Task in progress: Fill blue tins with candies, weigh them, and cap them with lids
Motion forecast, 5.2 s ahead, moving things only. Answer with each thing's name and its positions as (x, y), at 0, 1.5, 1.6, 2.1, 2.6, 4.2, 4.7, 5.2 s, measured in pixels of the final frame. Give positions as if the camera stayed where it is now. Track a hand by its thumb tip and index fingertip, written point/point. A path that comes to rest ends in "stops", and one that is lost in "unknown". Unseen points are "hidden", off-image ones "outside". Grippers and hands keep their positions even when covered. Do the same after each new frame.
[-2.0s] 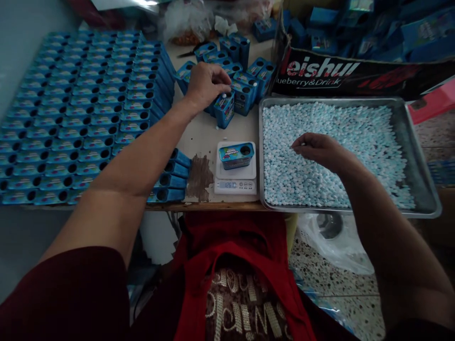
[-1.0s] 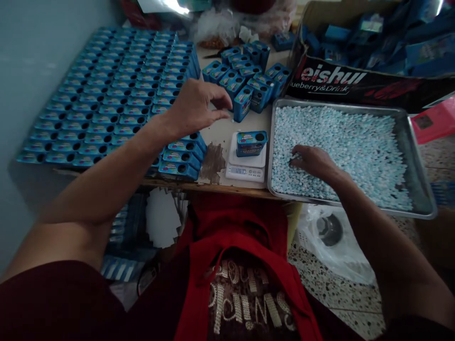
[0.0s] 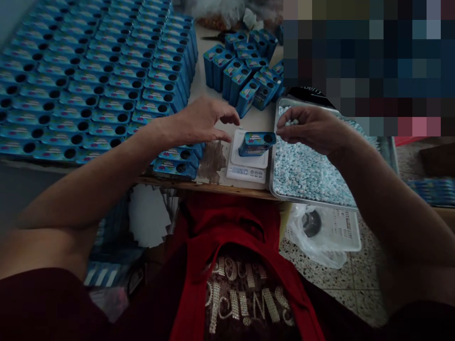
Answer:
handful of pale blue candies: (289, 124) (308, 151) (311, 151) (298, 133) (272, 132) (301, 139) (277, 134) (317, 148)
left hand: (235, 140)/(238, 127) (252, 138)/(253, 133) (253, 136)/(252, 134) (262, 132)/(264, 135) (255, 118)/(250, 113) (255, 133)/(253, 119) (239, 131)/(235, 115) (244, 132)/(243, 118)
right hand: (270, 135)/(280, 125) (303, 148)/(308, 146) (304, 144)/(309, 145) (288, 135)/(293, 127) (266, 137)/(262, 139) (288, 129)/(293, 135) (258, 144)/(263, 135) (306, 134)/(318, 137)

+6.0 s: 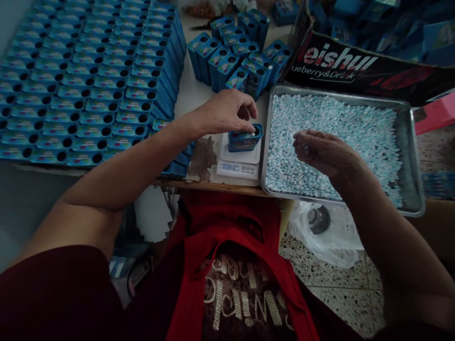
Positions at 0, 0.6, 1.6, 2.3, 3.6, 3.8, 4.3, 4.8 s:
handful of pale blue candies: (302, 145) (262, 127) hidden hidden (268, 122) (265, 122) (316, 134) hidden
left hand: (253, 133)/(254, 123) (241, 123)/(238, 109) (233, 140)/(234, 116) (236, 139)/(233, 116) (230, 137)/(229, 118) (229, 134)/(228, 118) (225, 136)/(227, 119) (243, 149)/(243, 116)
right hand: (287, 135)/(298, 139) (261, 131)/(250, 131) (255, 125)/(249, 122) (279, 142)/(277, 141) (257, 133)/(255, 127) (254, 130)/(254, 126) (309, 125)/(316, 120) (286, 158)/(295, 152)

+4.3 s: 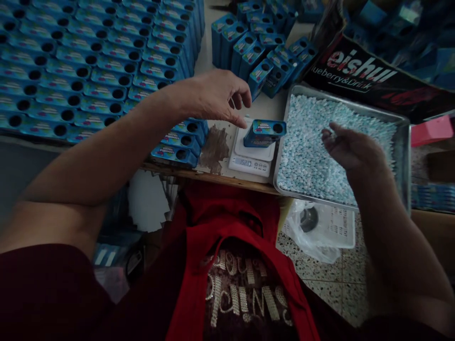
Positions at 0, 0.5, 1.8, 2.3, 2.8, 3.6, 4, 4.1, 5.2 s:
blue candy tin: (264, 133) (264, 133) (264, 133) (264, 133) (264, 133) (265, 133) (264, 133) (261, 127) (192, 109)
blue candy tin: (259, 78) (259, 78) (259, 78) (259, 78) (259, 78) (259, 78) (259, 78) (259, 78) (267, 101)
left hand: (253, 129)/(250, 112) (270, 146)/(267, 112) (254, 136)/(254, 112) (253, 139)/(253, 117) (264, 141)/(260, 115) (271, 146)/(265, 117) (264, 139)/(271, 123) (259, 123)/(266, 108) (184, 108)/(189, 96)
right hand: (324, 129)/(332, 125) (302, 158)/(309, 153) (275, 128)/(273, 114) (271, 125)/(272, 119) (277, 123)/(277, 117) (297, 129)/(304, 123) (294, 135)/(293, 124) (290, 138)/(290, 128) (270, 98)/(274, 99)

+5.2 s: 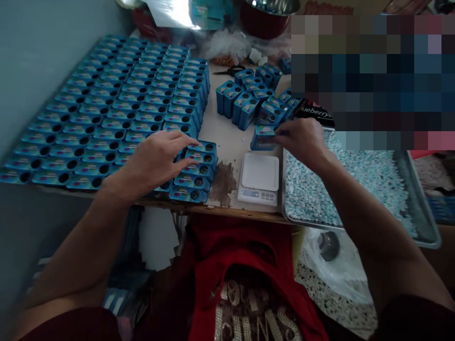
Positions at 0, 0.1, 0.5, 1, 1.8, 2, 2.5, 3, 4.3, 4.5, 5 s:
blue candy tin: (264, 139) (264, 152) (264, 164) (264, 164) (264, 164) (264, 164) (264, 164) (313, 165) (265, 168) (269, 170) (269, 170)
handful of pale blue candies: hidden hidden hidden hidden (319, 167) (310, 159) (307, 149) (314, 167) (319, 177) (315, 168) (299, 165)
left hand: (196, 156)/(199, 145) (200, 159)/(203, 149) (206, 188)/(207, 175) (223, 232)/(229, 223) (249, 188)/(240, 168) (248, 179)/(239, 158) (260, 175)/(251, 155) (309, 154)/(314, 157) (269, 179)/(255, 159) (256, 179)/(247, 152) (238, 178)/(231, 160)
right hand: (267, 137)/(270, 136) (269, 151)/(271, 151) (301, 178)/(300, 163) (304, 175)/(311, 174) (304, 166)/(311, 163) (294, 157)/(300, 158) (293, 157)/(293, 154) (326, 147)/(313, 156) (309, 167)/(312, 164) (298, 158)/(306, 161) (283, 152)/(297, 153)

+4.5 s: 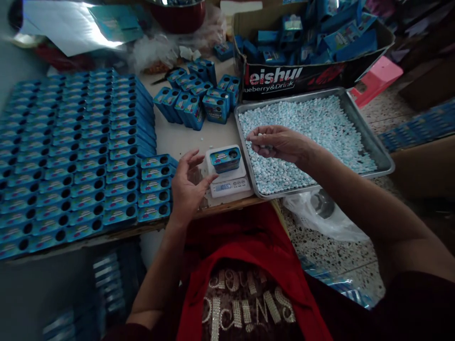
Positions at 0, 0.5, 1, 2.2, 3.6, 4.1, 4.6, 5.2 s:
blue candy tin: (225, 160) (225, 160) (225, 160) (232, 147) (160, 151) (155, 152) stops
blue candy tin: (195, 112) (195, 112) (195, 112) (195, 112) (195, 112) (195, 112) (195, 112) (204, 131)
handful of pale blue candies: (262, 144) (246, 146) (242, 143) hidden hidden hidden hidden hidden
left hand: (218, 173)/(199, 151) (193, 179)/(180, 165) (181, 167)/(169, 149) (237, 155)/(234, 143) (171, 156)/(168, 144) (169, 117)/(165, 99) unknown
right hand: (245, 140)/(251, 140) (227, 140)/(240, 136) (228, 140)/(237, 141) (260, 132)/(261, 134) (214, 148)/(200, 143) (213, 145)/(211, 150) (237, 119)/(234, 118) (205, 131)/(213, 127)

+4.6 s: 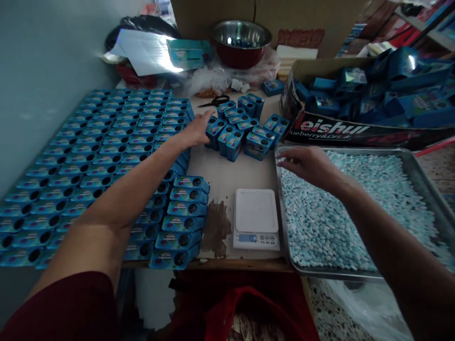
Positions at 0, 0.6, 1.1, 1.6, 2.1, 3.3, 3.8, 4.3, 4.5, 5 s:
blue candy tin: (234, 145) (243, 170) (264, 205) (264, 205) (264, 205) (264, 205) (264, 203) (249, 179) (200, 160) (193, 171)
handful of pale blue candies: hidden hidden hidden (322, 201) (327, 208) (316, 189) (335, 207) hidden hidden hidden
right hand: (281, 163)/(276, 160) (243, 169)/(251, 166) (307, 207)/(307, 196) (313, 205)/(314, 201) (314, 207)/(319, 203) (298, 190)/(309, 185) (323, 204)/(326, 195) (307, 194)/(304, 187) (274, 162)/(269, 158) (233, 138)/(237, 142)

